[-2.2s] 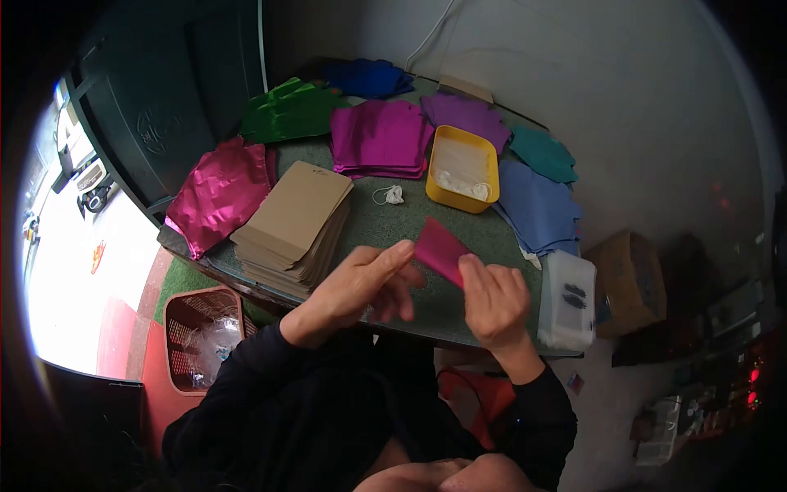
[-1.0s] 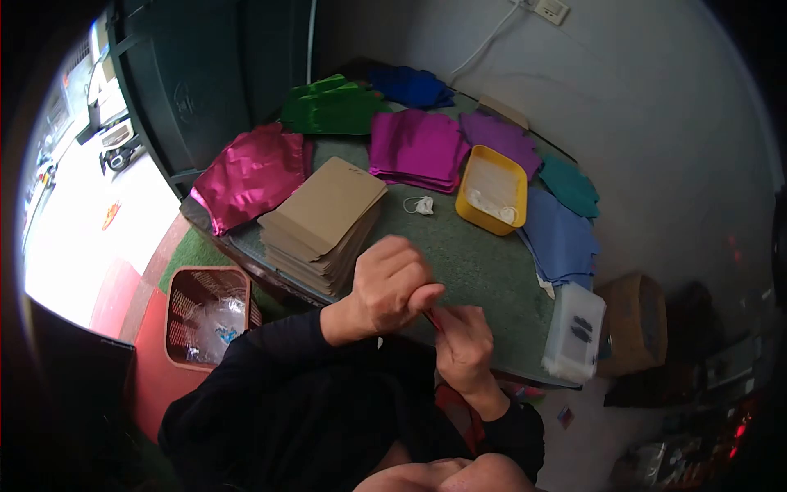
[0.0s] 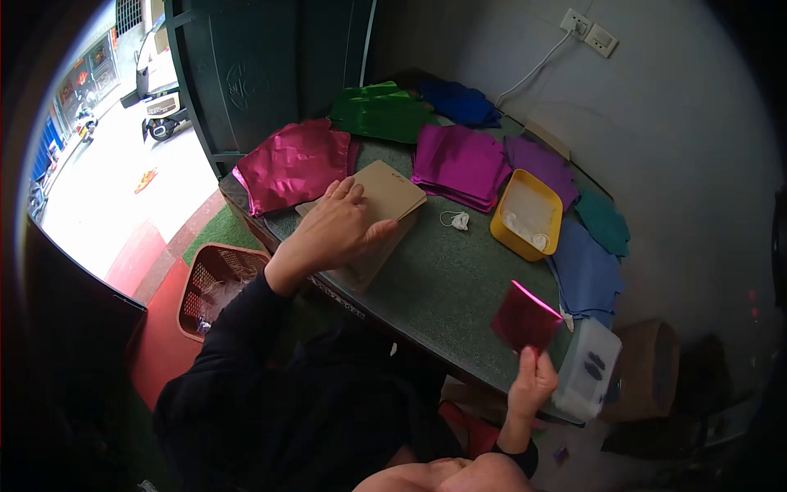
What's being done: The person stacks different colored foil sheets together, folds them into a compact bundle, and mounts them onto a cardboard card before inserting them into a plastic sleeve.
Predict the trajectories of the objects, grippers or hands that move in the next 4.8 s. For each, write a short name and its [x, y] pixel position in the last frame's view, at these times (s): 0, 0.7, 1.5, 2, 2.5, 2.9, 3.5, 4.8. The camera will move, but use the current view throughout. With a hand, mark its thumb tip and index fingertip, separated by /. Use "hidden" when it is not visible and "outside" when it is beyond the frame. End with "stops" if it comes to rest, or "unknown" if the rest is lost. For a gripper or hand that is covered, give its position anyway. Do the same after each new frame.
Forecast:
folded pink foil bundle: [528, 319] [539, 329] [538, 328] [555, 322] [492, 303] [483, 311] [486, 310] [481, 306]
brown cardboard backing card: [375, 203] [404, 226] [396, 217] [475, 302] [483, 298] stops
left hand: [394, 224]/[367, 206] [424, 324]/[445, 284] [394, 258]/[405, 238] [452, 351]/[460, 341] [461, 349]/[472, 339] [459, 339]/[466, 335] [467, 317]/[482, 300] [460, 315]/[481, 290]
right hand: [525, 350]/[522, 347] [540, 356]/[533, 355] [539, 354]/[532, 351] [554, 350]/[549, 345] [498, 329]/[499, 329] [510, 330]/[518, 309] [492, 332]/[494, 303] [466, 345]/[488, 306]

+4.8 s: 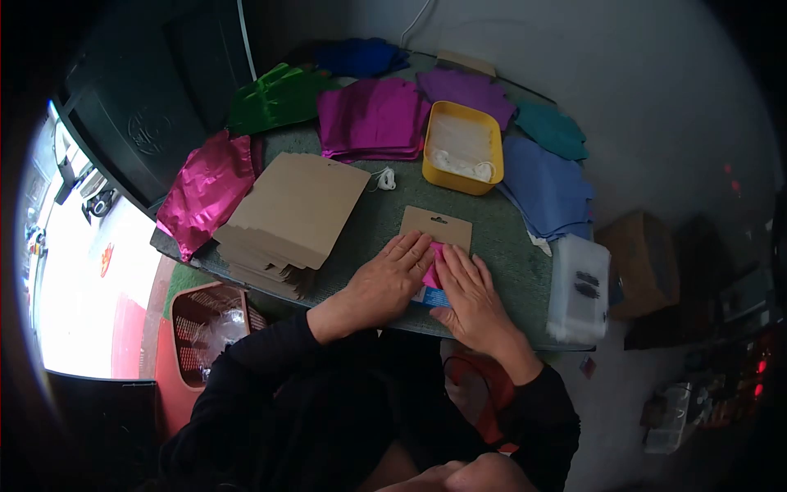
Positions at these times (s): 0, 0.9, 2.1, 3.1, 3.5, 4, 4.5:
folded pink foil bundle: [434, 266] [498, 348] [587, 313] [647, 343] [615, 329] [510, 326] [554, 321]
brown cardboard backing card: [432, 251] [495, 339] [591, 301] [652, 330] [617, 315] [506, 319] [552, 312]
clear plastic sleeve: hidden hidden hidden hidden [489, 259] [410, 263] [409, 263]
clear plastic sleeves: [580, 289] [580, 289] hidden [586, 295] [496, 254] [431, 259] [431, 255]
left hand: [415, 283]/[430, 247] [372, 325]/[377, 282] [463, 273]/[450, 234] [589, 288]/[599, 260] [487, 275]/[489, 235] [432, 306]/[425, 282] [440, 295]/[430, 273]
right hand: [431, 314]/[442, 263] [497, 365]/[505, 329] [582, 335]/[599, 311] [640, 358]/[655, 342] [614, 346]/[624, 320] [531, 325]/[519, 316] [567, 331]/[566, 313]

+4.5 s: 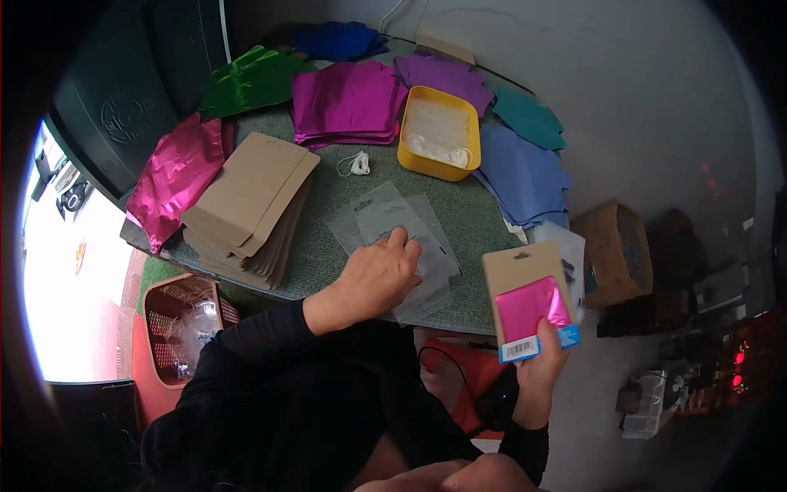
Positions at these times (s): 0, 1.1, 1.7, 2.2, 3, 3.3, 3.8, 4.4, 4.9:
folded pink foil bundle: [532, 309] [592, 344] [616, 360] [578, 336] [485, 333] [488, 335] [491, 334] [506, 337] [524, 331]
brown cardboard backing card: [530, 300] [595, 333] [622, 350] [578, 324] [481, 326] [483, 328] [486, 326] [500, 329] [515, 323]
clear plastic sleeve: [384, 250] [416, 248] [416, 248] [416, 248] [407, 247] stops
clear plastic sleeves: [406, 241] [435, 270] [570, 286] [556, 275] stops
left hand: [416, 282]/[405, 260] [419, 268]/[422, 245] [576, 304]/[583, 275] [506, 299]/[522, 262] [430, 297]/[419, 269] [428, 294]/[418, 266] [432, 298]/[422, 271] [428, 291]/[422, 270] [427, 287]/[421, 281]
right hand: [546, 319]/[544, 301] [599, 359]/[602, 338] [619, 376]/[624, 358] [586, 349]/[588, 322] [500, 337]/[494, 318] [505, 338]/[497, 320] [509, 338]/[501, 319] [524, 340]/[514, 321] [536, 338]/[529, 310]

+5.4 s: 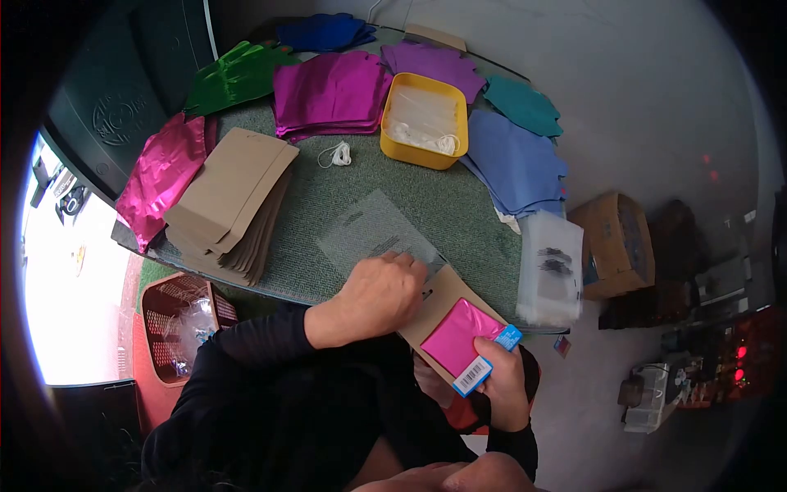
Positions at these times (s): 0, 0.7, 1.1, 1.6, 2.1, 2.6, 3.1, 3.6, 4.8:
folded pink foil bundle: [462, 337] [463, 340] [454, 329] [460, 321] [458, 329] [458, 324] [463, 323] [459, 311] [414, 256]
brown cardboard backing card: [454, 327] [455, 332] [447, 318] [454, 310] [454, 314] [454, 311] [457, 308] [453, 294] [408, 238]
clear plastic sleeve: [381, 248] [373, 253] [387, 252] [396, 241] [391, 238] [403, 229] [431, 255] [426, 231] [397, 202]
left hand: [413, 287]/[405, 282] [407, 293]/[402, 289] [415, 304]/[411, 300] [425, 305]/[420, 299] [421, 310]/[419, 304] [415, 306]/[407, 304] [415, 322]/[419, 309] [411, 313]/[414, 309] [390, 247]/[401, 238]
right hand: [482, 339]/[469, 320] [482, 342]/[470, 321] [472, 333]/[463, 315] [473, 333]/[477, 302] [474, 340]/[477, 301] [466, 342]/[484, 305] [470, 341]/[489, 305] [468, 327]/[491, 293] [464, 280]/[464, 297]

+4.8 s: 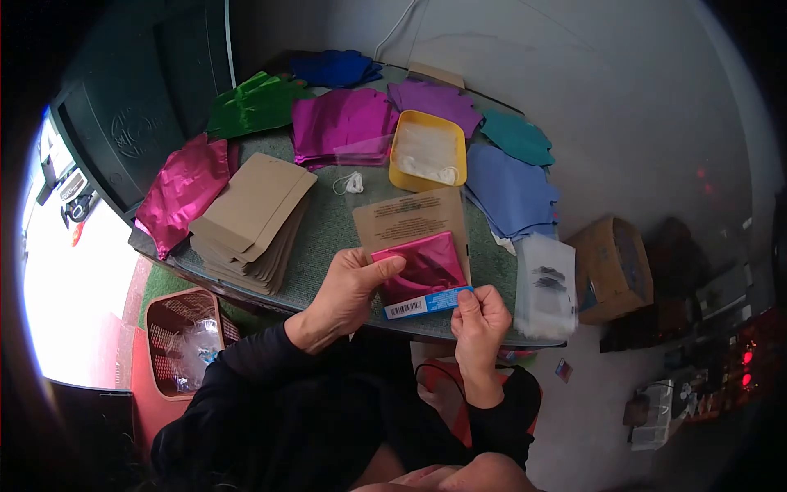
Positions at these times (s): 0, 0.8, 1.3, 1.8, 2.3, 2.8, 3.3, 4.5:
folded pink foil bundle: [421, 268] [425, 249] [437, 249] [445, 244] [437, 236] [430, 239] [434, 247] [422, 314]
brown cardboard backing card: [416, 252] [426, 236] [442, 234] [451, 229] [439, 224] [432, 225] [431, 234] [413, 308]
clear plastic sleeve: [407, 221] [428, 217] [443, 219] [453, 218] [443, 214] [434, 216] [430, 229] [404, 303]
left hand: [401, 258]/[410, 252] [407, 287]/[424, 266] [401, 277]/[409, 270] [399, 272]/[403, 258] [393, 267]/[396, 260] [397, 280]/[404, 279] [427, 305]/[426, 320] [372, 258]/[369, 263]
right hand: [465, 289]/[465, 306] [474, 281]/[466, 266] [469, 289]/[465, 281] [473, 291]/[470, 285] [468, 287]/[462, 281] [465, 289]/[459, 278] [458, 290]/[443, 282] [456, 317]/[458, 319]

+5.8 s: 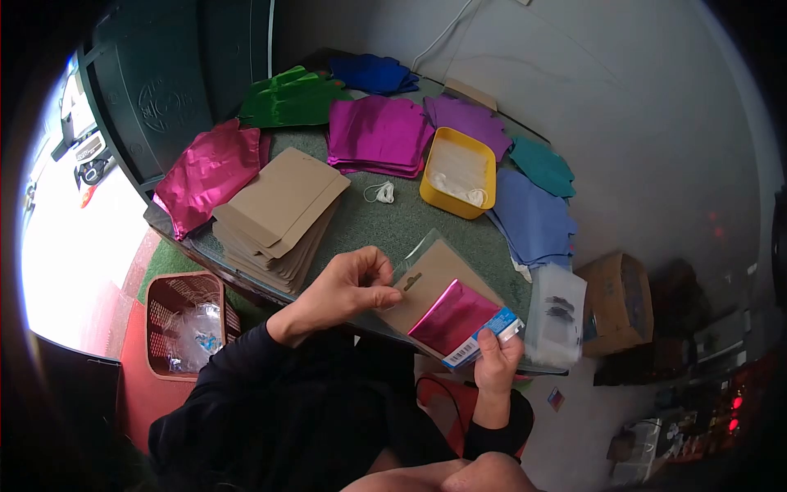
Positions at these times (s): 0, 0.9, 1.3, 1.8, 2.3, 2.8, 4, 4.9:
folded pink foil bundle: [455, 319] [446, 326] [444, 325] [463, 290] [434, 284] [439, 289] [406, 269] [400, 270]
brown cardboard backing card: [448, 307] [437, 315] [436, 317] [458, 277] [428, 271] [431, 274] [408, 262] [401, 263]
clear plastic sleeve: [441, 301] [433, 312] [433, 314] [457, 274] [426, 268] [430, 272] [408, 261] [401, 262]
left hand: [399, 293]/[387, 287] [396, 277]/[390, 281] [399, 289]/[388, 288] [374, 244]/[393, 238] [421, 287]/[432, 267] [427, 298]/[439, 276] [391, 304]/[393, 257] [389, 308]/[392, 257]
right hand: [482, 331]/[484, 332] [475, 333]/[474, 337] [472, 333]/[471, 335] [490, 314]/[487, 294] [470, 319]/[462, 308] [465, 325]/[464, 320] [433, 318]/[434, 289] [425, 316]/[425, 288]

